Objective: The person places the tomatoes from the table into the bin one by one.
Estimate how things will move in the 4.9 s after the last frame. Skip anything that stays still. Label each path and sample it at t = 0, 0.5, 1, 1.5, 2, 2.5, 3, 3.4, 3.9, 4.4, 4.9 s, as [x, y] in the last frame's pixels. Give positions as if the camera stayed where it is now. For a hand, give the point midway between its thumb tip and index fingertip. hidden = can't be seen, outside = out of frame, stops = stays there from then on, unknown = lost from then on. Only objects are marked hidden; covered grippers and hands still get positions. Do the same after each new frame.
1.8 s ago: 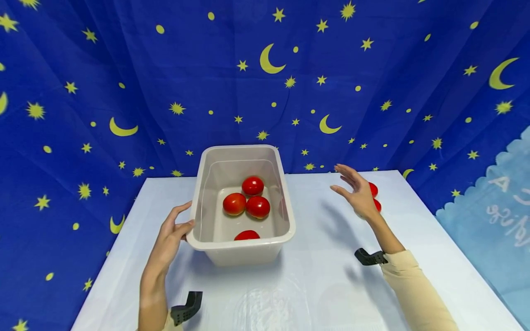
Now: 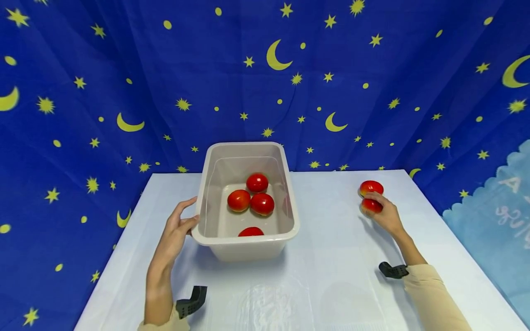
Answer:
red and yellow tomato with green stem: [372, 206] [372, 206] [374, 205] [375, 208] [378, 207] [367, 197] [351, 187] [331, 182] [321, 181] [318, 172] [313, 165]
right hand: [364, 205] [365, 208] [368, 207] [370, 208] [372, 206] [361, 194] [345, 185] [326, 182] [316, 181] [313, 171] [309, 163]

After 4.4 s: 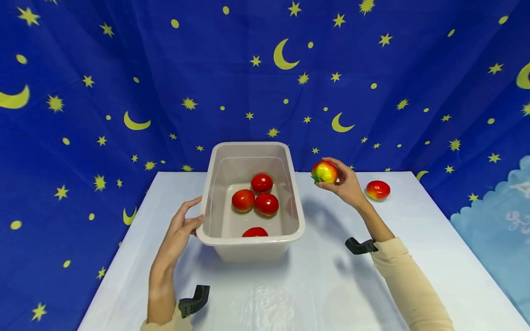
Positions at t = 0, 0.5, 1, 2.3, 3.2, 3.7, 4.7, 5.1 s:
red and yellow tomato with green stem: [325, 173] [319, 166] [305, 165] [285, 171] [268, 223] stops
right hand: [319, 172] [314, 164] [301, 162] [283, 170] [297, 171] [318, 166] [348, 167] [360, 172]

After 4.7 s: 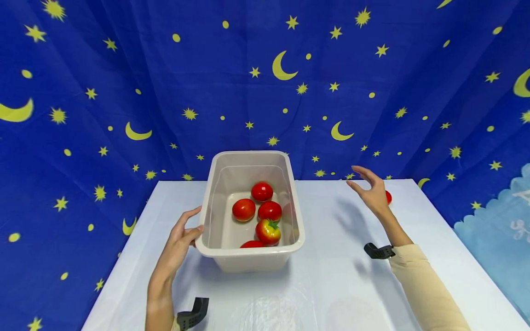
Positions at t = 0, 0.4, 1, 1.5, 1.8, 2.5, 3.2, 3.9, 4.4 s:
red tomato with yellow patch: [388, 197] [388, 197] [388, 197] [381, 197] [378, 198] [379, 196] [370, 187] [348, 173] [328, 170]
right hand: [348, 175] [361, 180] [375, 186] unknown

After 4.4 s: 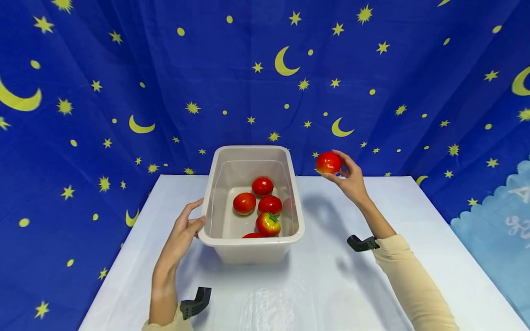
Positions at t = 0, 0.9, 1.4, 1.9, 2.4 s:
red tomato with yellow patch: [329, 164] [300, 164] [274, 175] [260, 202] [238, 221]
right hand: [328, 162] [299, 164] [274, 173] [264, 178] [271, 177]

